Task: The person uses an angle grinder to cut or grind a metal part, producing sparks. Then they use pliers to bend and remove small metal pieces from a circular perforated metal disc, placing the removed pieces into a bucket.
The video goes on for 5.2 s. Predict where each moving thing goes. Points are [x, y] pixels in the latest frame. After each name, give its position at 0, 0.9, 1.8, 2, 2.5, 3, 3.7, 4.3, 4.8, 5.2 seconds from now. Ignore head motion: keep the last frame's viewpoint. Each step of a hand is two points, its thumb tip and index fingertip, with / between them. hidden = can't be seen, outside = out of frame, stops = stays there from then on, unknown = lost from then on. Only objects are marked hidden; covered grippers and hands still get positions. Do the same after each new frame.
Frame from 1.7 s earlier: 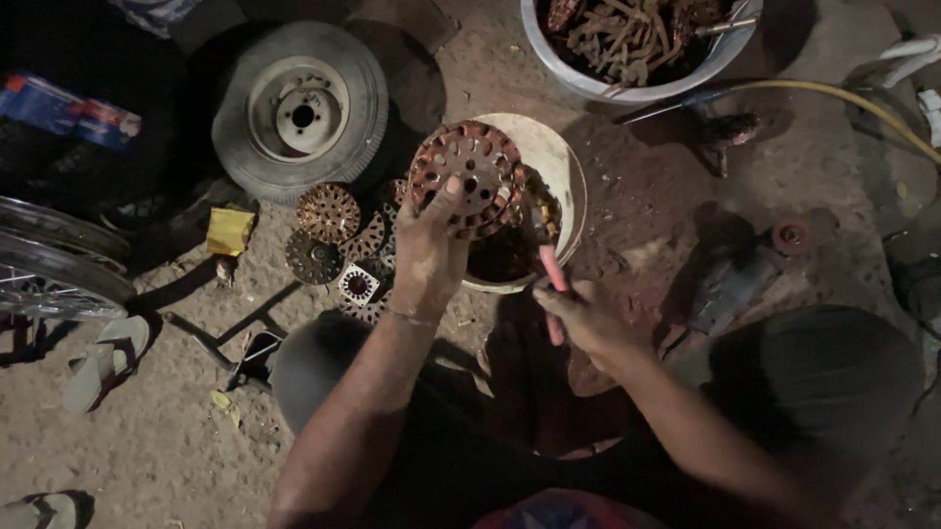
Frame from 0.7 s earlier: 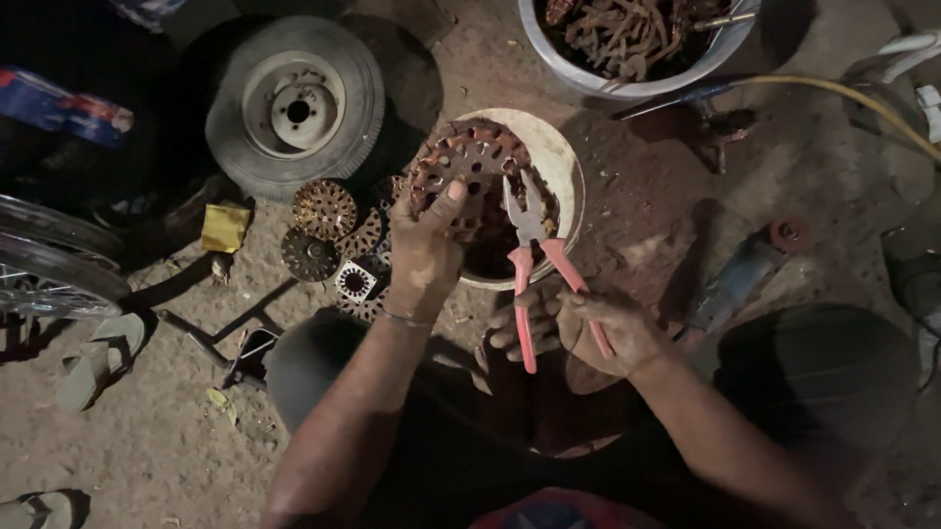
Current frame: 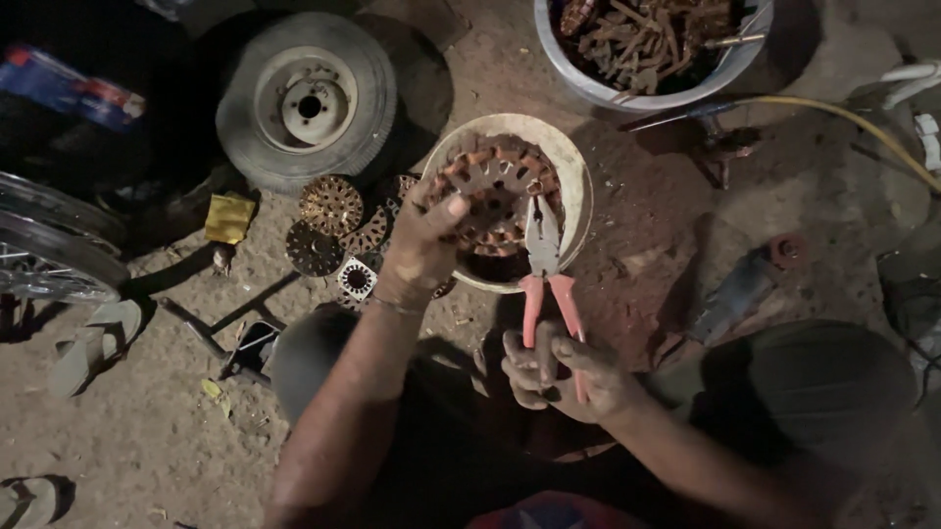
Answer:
perforated metal stator disc with copper windings: [497, 193] [473, 196] [480, 183] [483, 188] [485, 198] [486, 192] [466, 187] [465, 179] [474, 181] [481, 189]
pliers with pink-red handles: [545, 273] [551, 241] [546, 248] [545, 250] [541, 272] [529, 248] [548, 252] [528, 253] [526, 262] [538, 264]
left hand: [468, 198]/[482, 154] [460, 194]/[455, 175] [463, 184]/[467, 151] [463, 186]/[468, 150] [455, 195]/[462, 153] [482, 189]/[467, 167] [446, 181]/[443, 158] [446, 174]/[448, 153] [453, 180]/[457, 150] [456, 188]/[459, 152]
right hand: [564, 344]/[553, 375] [535, 288]/[547, 303] [579, 315]/[525, 296] [591, 312]/[530, 308] [556, 338]/[548, 356] [514, 303]/[530, 321] [537, 294]/[555, 297] [553, 312]/[524, 300] [562, 317]/[512, 308] [570, 329]/[557, 362]

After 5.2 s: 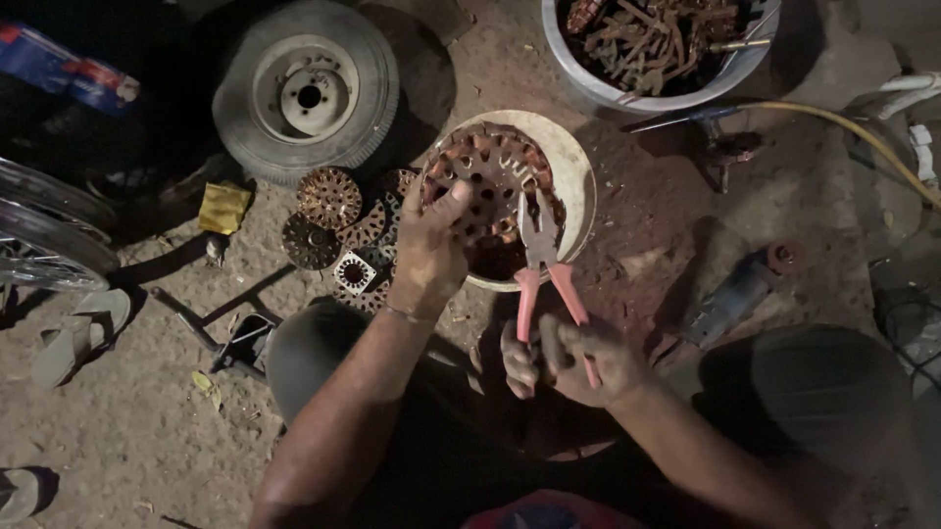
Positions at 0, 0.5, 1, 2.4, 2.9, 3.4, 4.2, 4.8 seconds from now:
perforated metal stator disc with copper windings: [487, 187] [496, 200] [494, 206] [485, 182] [482, 187] [500, 182] [479, 192] [475, 182]
pliers with pink-red handles: [543, 264] [541, 264] [538, 240] [542, 245] [548, 256] [541, 248] [556, 236] [569, 236]
left hand: [462, 186]/[465, 149] [492, 201]/[486, 166] [485, 195]/[467, 172] [482, 188]/[472, 151] [472, 202]/[465, 148] [499, 195]/[487, 154] [452, 190]/[459, 169] [435, 192]/[445, 171]
right hand: [574, 331]/[559, 364] [513, 327]/[520, 334] [548, 291]/[549, 283] [575, 310]/[526, 294] [583, 306]/[557, 333] [514, 295]/[523, 290] [534, 279]/[542, 294] [553, 284]/[559, 271]

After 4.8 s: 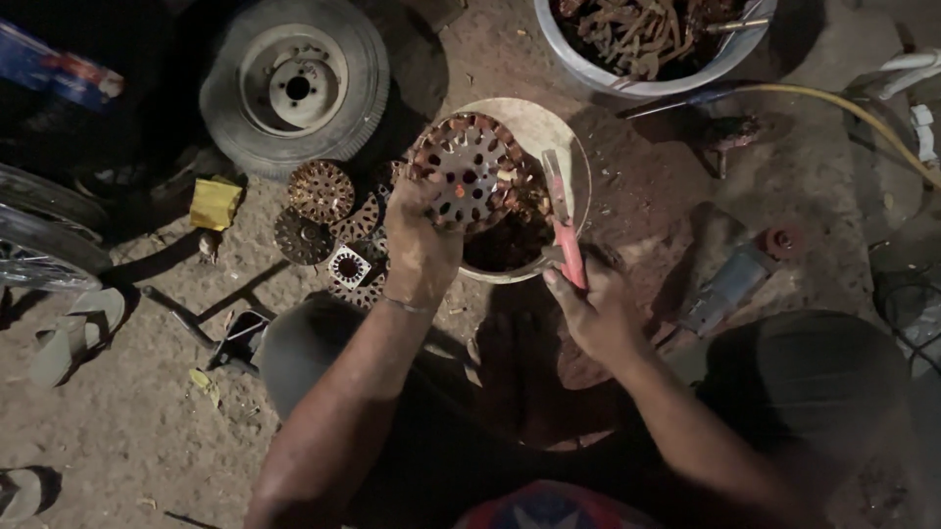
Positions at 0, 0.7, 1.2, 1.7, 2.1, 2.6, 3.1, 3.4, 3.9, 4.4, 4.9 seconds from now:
perforated metal stator disc with copper windings: [466, 172] [464, 170] [471, 173] [484, 175] [467, 191] [458, 190] [444, 178] [450, 182] [468, 181] [470, 170] [477, 174]
pliers with pink-red handles: [563, 225] [530, 237] [531, 237] [532, 245] [519, 238] [543, 232] [541, 242] [544, 234] [550, 236] [522, 242] [527, 261]
left hand: [425, 183]/[435, 161] [430, 189]/[432, 158] [434, 188]/[436, 151] [477, 177]/[472, 132] [466, 183]/[457, 162] [446, 179]/[443, 157] [425, 180]/[423, 155] [432, 181]/[443, 174] [428, 196]/[449, 174] [446, 192]/[438, 144] [445, 181]/[451, 139]
right hand: [547, 275]/[553, 261] [555, 289]/[517, 290] [566, 291]/[514, 296] [536, 301]/[542, 325] [527, 290]/[526, 286] [525, 275]/[544, 293] [535, 287]/[537, 290] [537, 279]/[528, 280] [540, 284]/[529, 297] [552, 303]/[532, 303] [540, 326]/[539, 350]

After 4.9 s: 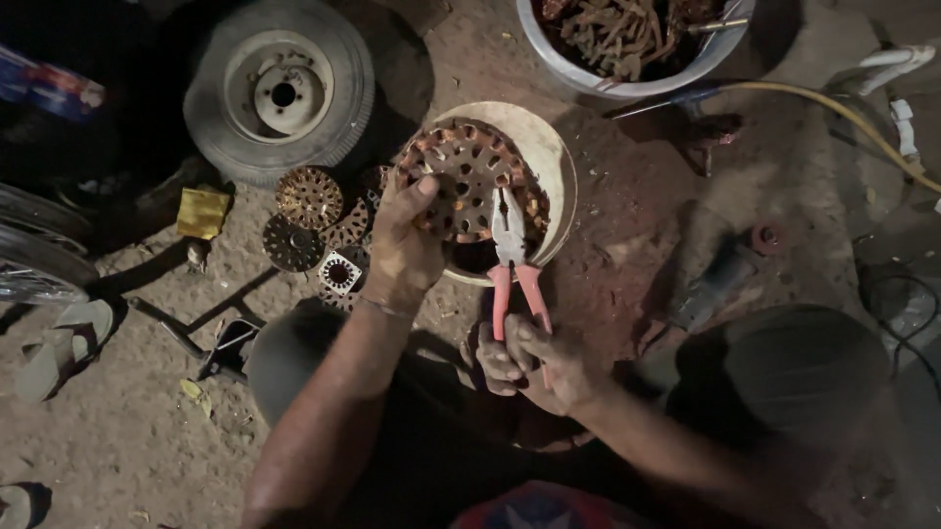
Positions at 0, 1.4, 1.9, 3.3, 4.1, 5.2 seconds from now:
perforated metal stator disc with copper windings: [460, 179] [437, 168] [452, 168] [468, 183] [464, 185] [435, 166]
pliers with pink-red handles: [512, 264] [519, 238] [516, 241] [526, 238] [527, 240] [534, 240]
left hand: [428, 187]/[434, 145] [417, 194]/[430, 180] [433, 197]/[428, 163] [469, 189]/[458, 156] [459, 194]/[453, 170] [418, 189]/[416, 167]
right hand: [527, 329]/[526, 352] [528, 293]/[521, 295] [551, 297]/[495, 289] [516, 291]/[525, 287] [526, 290]/[525, 263] [529, 289]/[529, 274]

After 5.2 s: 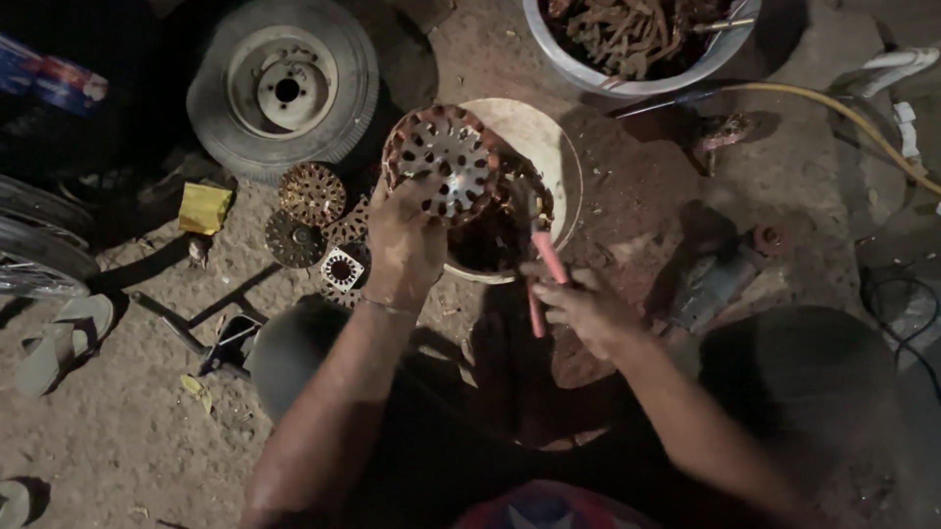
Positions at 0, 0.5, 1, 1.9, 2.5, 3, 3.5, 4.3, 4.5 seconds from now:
perforated metal stator disc with copper windings: [441, 163] [444, 163] [460, 173] [480, 175] [496, 180] [476, 171] [487, 179] [506, 187] [484, 184]
pliers with pink-red handles: [538, 238] [529, 235] [537, 239] [536, 228] [547, 216] [561, 236] [535, 228] [559, 230] [545, 233]
left hand: [424, 185]/[422, 164] [423, 184]/[425, 154] [444, 194]/[444, 150] [484, 188]/[479, 163] [504, 199]/[490, 163] [476, 196]/[481, 154] [490, 195]/[486, 165] [505, 200]/[495, 161] [484, 200]/[486, 173]
right hand: [534, 287]/[533, 272] [545, 297]/[520, 267] [578, 318]/[546, 297] [515, 284]/[520, 304] [546, 264]/[548, 233] [604, 281]/[554, 289] [514, 279]/[531, 304] [552, 263]/[559, 243] [573, 281]/[534, 266]

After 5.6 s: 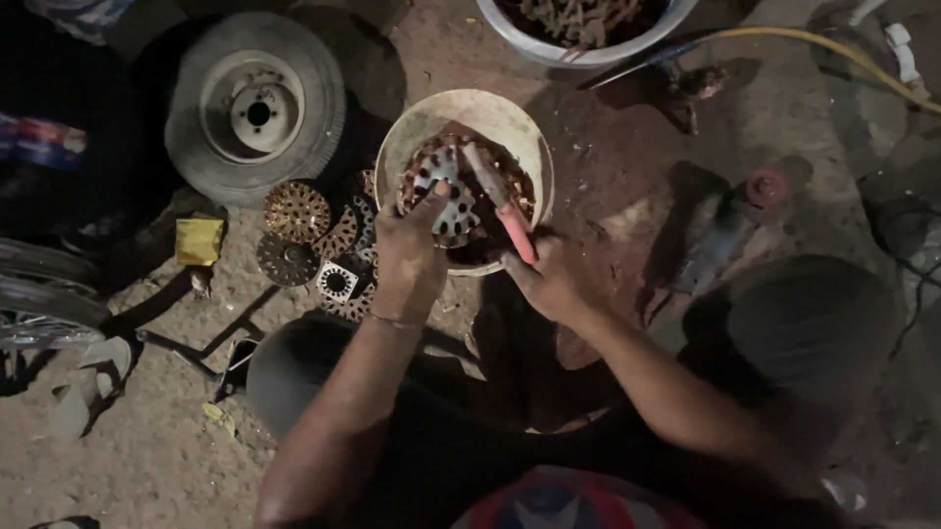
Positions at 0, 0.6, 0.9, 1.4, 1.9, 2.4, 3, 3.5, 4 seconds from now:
perforated metal stator disc with copper windings: [448, 190] [473, 202] [455, 182] [403, 171] [411, 174] [409, 175] [447, 182] [441, 180] [426, 176]
pliers with pink-red handles: [506, 210] [524, 211] [552, 188] [483, 240] [508, 229] [507, 232] [503, 205] [512, 204] [521, 221]
left hand: [438, 195]/[426, 166] [471, 189]/[474, 158] [440, 178]/[440, 160] [400, 167]/[397, 143] [406, 185]/[405, 141] [415, 190]/[412, 157] [447, 190]/[429, 161] [442, 189]/[424, 156] [437, 197]/[434, 166]
right hand: [508, 261]/[524, 262] [558, 267]/[559, 315] [556, 254]/[545, 272] [521, 311]/[482, 259] [571, 289]/[516, 267] [547, 280]/[528, 310] [527, 261]/[537, 254] [520, 258]/[529, 238] [576, 261]/[515, 249]

